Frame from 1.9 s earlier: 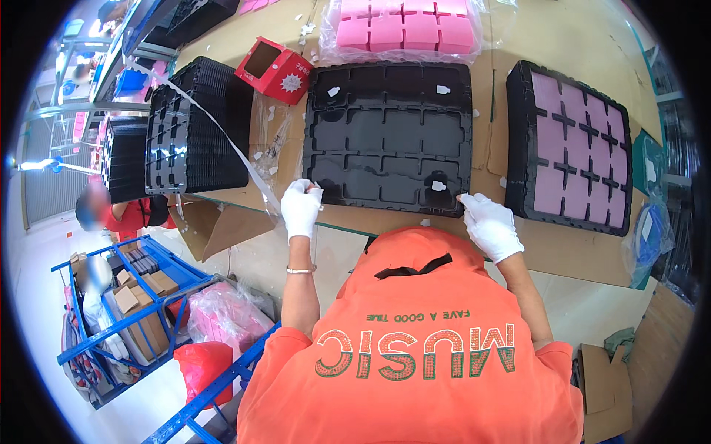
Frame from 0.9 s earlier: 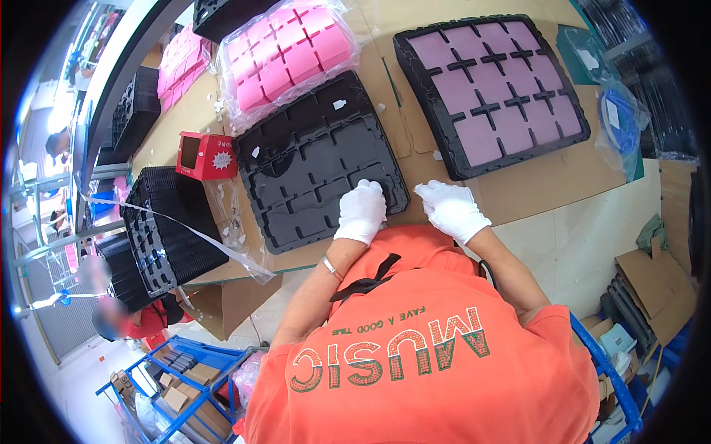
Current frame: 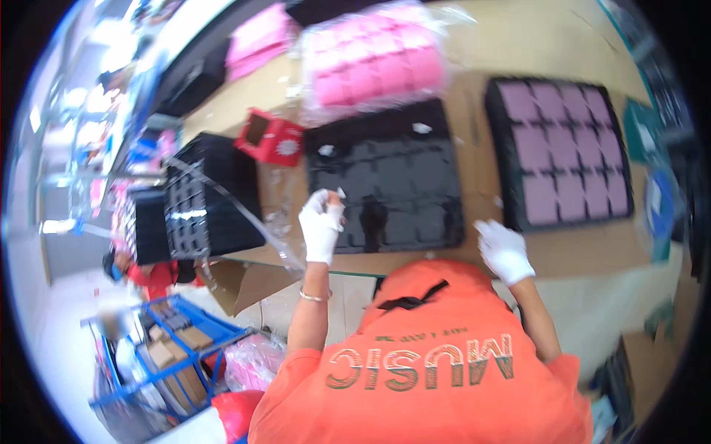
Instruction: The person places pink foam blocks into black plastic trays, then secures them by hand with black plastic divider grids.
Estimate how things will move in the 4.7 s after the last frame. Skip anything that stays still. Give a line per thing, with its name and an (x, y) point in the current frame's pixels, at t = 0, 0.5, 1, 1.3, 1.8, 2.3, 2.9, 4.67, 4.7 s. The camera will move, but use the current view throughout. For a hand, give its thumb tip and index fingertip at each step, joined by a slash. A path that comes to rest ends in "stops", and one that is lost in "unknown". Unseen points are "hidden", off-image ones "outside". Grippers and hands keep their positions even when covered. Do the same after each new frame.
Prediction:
left hand: (334, 195)/(337, 198) (277, 137)/(275, 132) (331, 154)/(327, 157) (324, 156)/(323, 159) (329, 157)/(322, 160) (321, 158)/(317, 163) (324, 154)/(322, 159) stops
right hand: (483, 238)/(478, 227) (469, 230)/(465, 221) (463, 223)/(458, 216) (468, 221)/(462, 213) (463, 222)/(459, 215) stops

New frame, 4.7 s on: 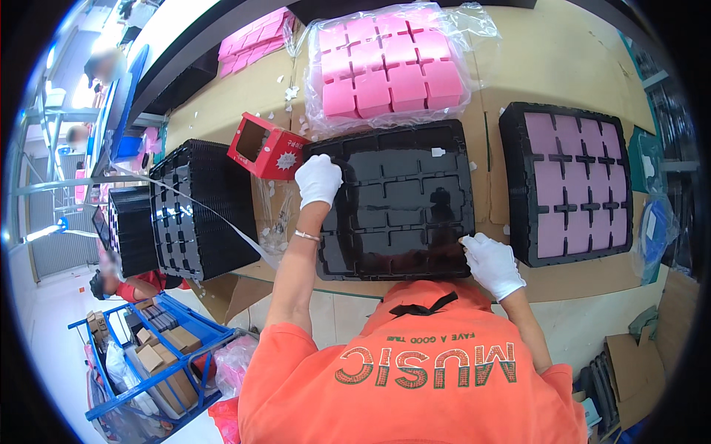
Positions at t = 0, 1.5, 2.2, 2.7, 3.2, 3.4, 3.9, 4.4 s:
left hand: (330, 165)/(325, 167) (332, 175)/(329, 176) (312, 168)/(307, 170) (289, 139)/(283, 139) (443, 162)/(438, 161) (436, 156)/(431, 155) (437, 153)/(430, 155) (428, 152)/(421, 154)

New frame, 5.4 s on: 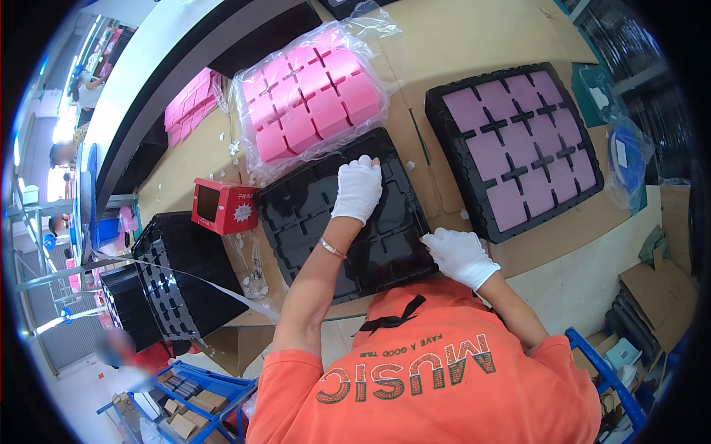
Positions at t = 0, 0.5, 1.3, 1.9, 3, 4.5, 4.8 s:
left hand: (371, 178)/(374, 163) (374, 163)/(370, 165) (350, 171)/(350, 171) (368, 184)/(372, 167) (370, 162)/(362, 166) (284, 160)/(274, 148) (274, 184)/(259, 170)
right hand: (433, 249)/(430, 241) (437, 250)/(434, 246) (437, 247)/(434, 239) (434, 249)/(432, 243) (440, 250)/(437, 244) (380, 108)/(373, 92) (394, 102)/(390, 83)

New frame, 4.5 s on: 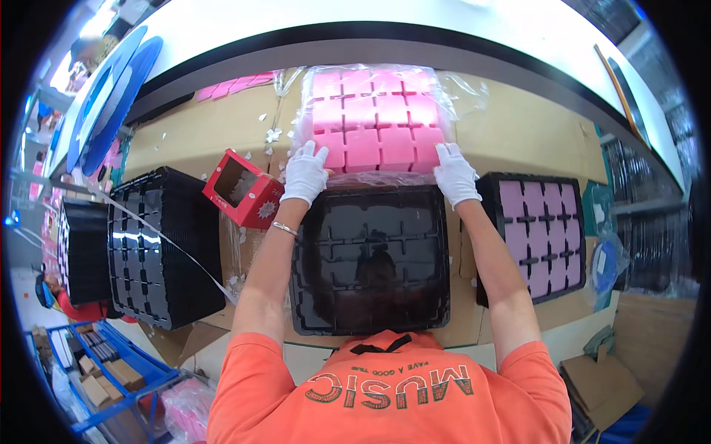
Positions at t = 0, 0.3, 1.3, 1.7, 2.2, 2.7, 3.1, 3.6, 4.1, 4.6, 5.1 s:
pink slotted foam sheet: (375, 117) (375, 117) (386, 120) (383, 122) (382, 113) (380, 125) (374, 201) (370, 237) (369, 245) (373, 255) (376, 255)
left hand: (332, 169)/(328, 152) (327, 191)/(320, 170) (340, 166)/(329, 150) (326, 162)/(328, 154) (319, 142)/(318, 130) (310, 157)/(315, 140) (302, 259)/(307, 249) (304, 303)/(308, 294) (309, 313)/(312, 304) (311, 320)/(314, 312) (325, 341)/(318, 327)
right hand: (443, 165)/(443, 147) (458, 166)/(461, 148) (450, 165)/(453, 149) (451, 151)/(452, 145) (438, 160)/(445, 137) (458, 163)/(454, 151) (452, 257)/(445, 252) (441, 296)/(439, 293) (442, 304)/(440, 299) (443, 314)/(441, 307) (448, 321)/(442, 310)

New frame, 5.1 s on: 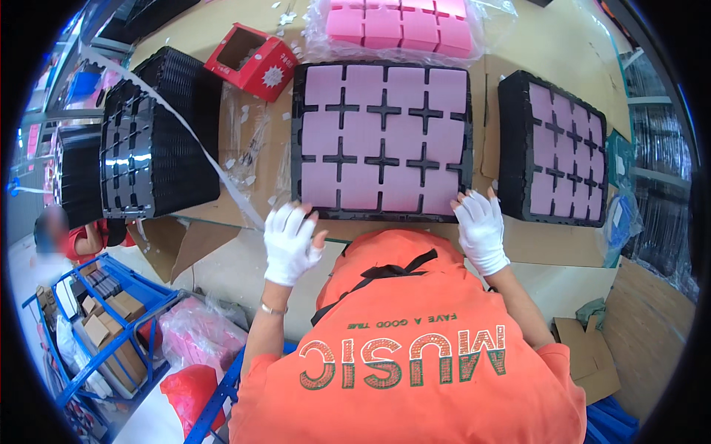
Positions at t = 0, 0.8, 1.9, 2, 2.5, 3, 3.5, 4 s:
left hand: (322, 233)/(315, 216) (319, 202)/(310, 185) (300, 209)/(293, 205) (304, 210)/(298, 203) (310, 209)/(298, 198) (298, 202)/(295, 201) (306, 203)/(299, 202) (289, 202)/(278, 185)
right hand: (461, 219)/(455, 205) (459, 187)/(454, 172) (450, 91)/(467, 65) (450, 91)/(469, 65) (456, 102)/(471, 77) (442, 97)/(451, 72) (436, 98)/(442, 76) (457, 93)/(461, 72)

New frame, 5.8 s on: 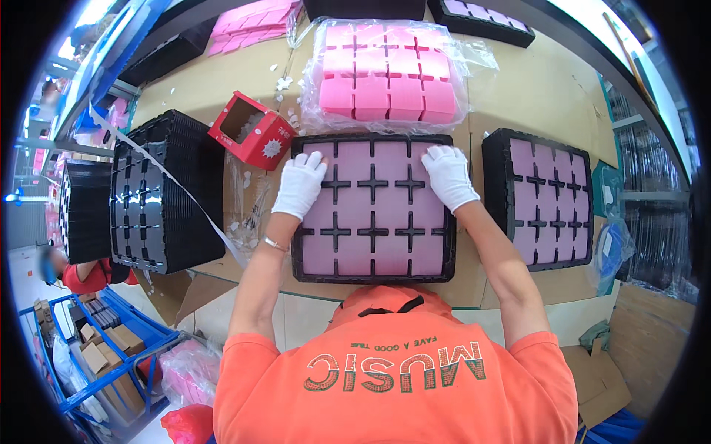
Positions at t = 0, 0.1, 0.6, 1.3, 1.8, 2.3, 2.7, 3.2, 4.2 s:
black plastic tray: (373, 208) (373, 208) (373, 208) (375, 207) (451, 203) (537, 203) (529, 200) (531, 196) (552, 205)
pink slotted foam sheet: (373, 206) (374, 206) (371, 202) (375, 207) (452, 203) (538, 202) (530, 199) (533, 195) (553, 205)
left hand: (318, 174)/(324, 162) (316, 174)/(320, 162) (271, 207)/(271, 193) (272, 209)/(274, 198) (323, 194)/(323, 182) (494, 195)/(489, 189) (489, 190)/(486, 191) (494, 189)/(489, 192) (497, 250)/(518, 241)
right hand: (423, 165)/(422, 163) (425, 174)/(423, 172) (462, 196)/(461, 191) (468, 203)/(462, 204) (542, 205)/(534, 200) (590, 193)/(587, 200) (579, 192)/(578, 197) (584, 188)/(583, 189) (599, 229)/(600, 215)

